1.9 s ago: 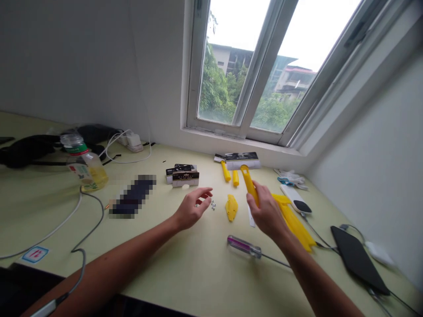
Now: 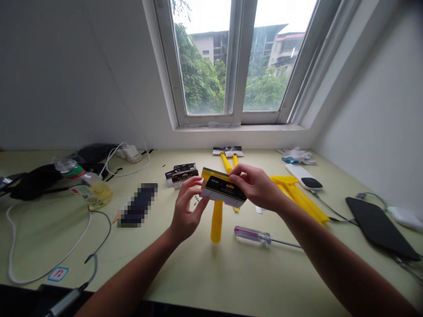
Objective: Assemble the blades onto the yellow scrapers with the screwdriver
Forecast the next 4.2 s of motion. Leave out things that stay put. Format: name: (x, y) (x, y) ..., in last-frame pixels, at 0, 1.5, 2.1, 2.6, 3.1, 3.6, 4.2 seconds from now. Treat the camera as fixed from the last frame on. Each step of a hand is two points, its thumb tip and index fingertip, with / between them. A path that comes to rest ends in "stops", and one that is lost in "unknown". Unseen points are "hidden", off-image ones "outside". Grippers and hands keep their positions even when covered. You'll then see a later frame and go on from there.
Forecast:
yellow scraper handle: (217, 213) (253, 164) (248, 170) (210, 209) (202, 208) (221, 224) (221, 227)
black and white cardboard sleeve: (223, 189) (180, 169) (171, 167) stops
purple-handled screwdriver: (263, 238) (263, 238) (263, 238) (263, 238) (253, 228) (263, 183) (253, 182)
steel scraper blade: hidden (270, 129) (256, 137) (214, 171) (224, 189) (237, 227) (238, 228)
left hand: (207, 200)/(206, 193) (171, 174)/(171, 173) (191, 185)/(191, 185) (209, 197)/(220, 198) (211, 211)/(214, 192) (217, 238)/(231, 231) (217, 239)/(230, 232)
right hand: (229, 178)/(232, 183) (281, 136)/(281, 139) (267, 142)/(269, 147) (227, 175)/(226, 179) (256, 236)/(252, 236) (263, 157)/(272, 172) (251, 156)/(259, 167)

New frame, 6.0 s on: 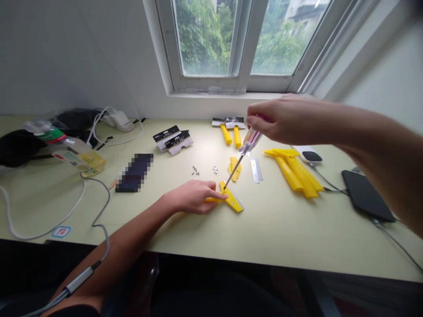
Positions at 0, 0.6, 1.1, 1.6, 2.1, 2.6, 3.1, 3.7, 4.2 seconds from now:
right hand: (246, 128)/(258, 131) (248, 116)/(243, 119) (248, 128)/(246, 128) (251, 129)/(250, 130) (249, 121)/(241, 120) (254, 130)/(250, 126) (247, 125)/(242, 115) (254, 127)/(253, 133) (246, 130)/(242, 117)

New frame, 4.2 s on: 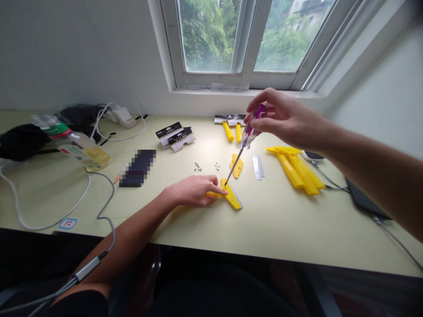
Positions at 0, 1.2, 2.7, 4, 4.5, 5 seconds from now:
purple-handled screwdriver: (247, 137) (261, 155) (256, 158) (261, 153) (266, 160) (268, 156)
left hand: (214, 199)/(228, 196) (217, 199)/(215, 195) stops
right hand: (249, 126)/(245, 114) (238, 156)/(248, 164) (265, 111)/(263, 132) (260, 114)/(263, 119) (260, 128)/(276, 132) (265, 137)/(286, 141)

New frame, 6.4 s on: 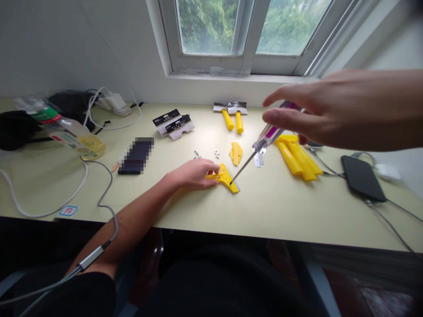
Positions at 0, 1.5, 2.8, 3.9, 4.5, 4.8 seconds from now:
yellow scraper handle: (217, 177) (217, 178) (217, 176) (207, 180) stops
purple-handled screwdriver: (264, 140) (263, 136) (290, 126) (267, 114) (276, 110) (277, 110)
left hand: (218, 183)/(214, 179) (218, 183)/(214, 180) (216, 182)/(215, 177) (216, 165)/(216, 166) (195, 155)/(192, 157) (199, 150)/(195, 152)
right hand: (260, 121)/(271, 127) (272, 120)/(270, 111) (314, 107)/(314, 72) (278, 101)/(287, 81) (286, 93)/(300, 72) (285, 94)/(299, 71)

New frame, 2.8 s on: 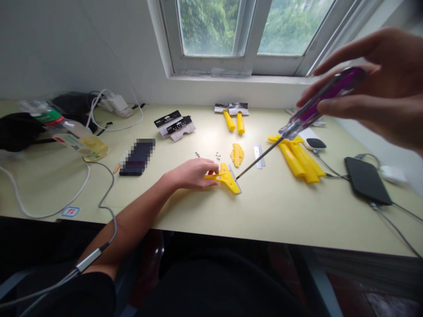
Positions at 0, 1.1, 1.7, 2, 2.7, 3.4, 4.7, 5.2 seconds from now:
yellow scraper handle: (218, 178) (208, 182) (208, 182) (208, 182) (213, 169) (214, 169) (188, 142) (176, 143)
purple-handled screwdriver: (293, 128) (268, 116) (278, 112) (279, 112) (257, 136) (232, 150) (237, 139) (213, 153)
left hand: (217, 183)/(216, 179) (218, 167)/(218, 167) (196, 156)/(193, 158) (200, 151)/(197, 153) (218, 175)/(224, 165) (219, 175)/(225, 163) (197, 147)/(194, 141) (186, 137)/(181, 134)
right hand: (318, 110)/(317, 74) (281, 102)/(289, 82) (289, 94)/(303, 73) (287, 96)/(301, 72) (243, 147)/(247, 144) (225, 161)/(221, 157) (230, 146)/(229, 148) (198, 156)/(196, 158)

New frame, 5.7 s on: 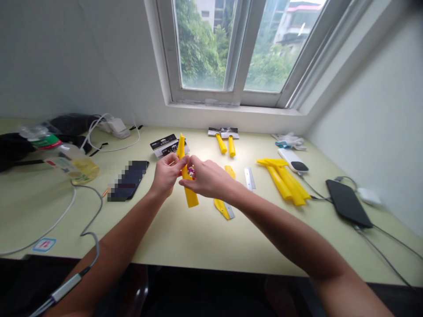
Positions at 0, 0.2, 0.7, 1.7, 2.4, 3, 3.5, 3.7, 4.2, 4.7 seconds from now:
yellow scraper handle: (186, 173) (199, 162) (287, 174) stops
purple-handled screwdriver: (192, 172) (208, 166) (297, 168) (241, 179) (231, 178) (247, 177) (241, 169) (241, 169) (244, 218) (277, 235)
yellow clamp plate: (221, 208) (221, 208) (221, 204) (227, 208) (217, 179) (227, 177) stops
steel scraper blade: (229, 210) (229, 210) (229, 210) (229, 210) (229, 210) (229, 210) (229, 210) (229, 210) (228, 195) (258, 221)
left hand: (191, 157)/(178, 166) (186, 152)/(192, 164) (217, 200)/(221, 195) (225, 215)/(222, 195) (217, 184)/(211, 172) (226, 220)/(229, 220) (213, 211)/(216, 207) (213, 213)/(221, 204) (211, 204)/(213, 184) (214, 197)/(217, 178)
right hand: (181, 181)/(187, 170) (197, 175)/(202, 160) (282, 177)/(291, 176) (235, 190)/(238, 182) (224, 186)/(222, 181) (230, 178)/(233, 177) (232, 173)/(238, 173) (234, 174)/(240, 174) (237, 217)/(230, 210) (270, 241)/(250, 214)

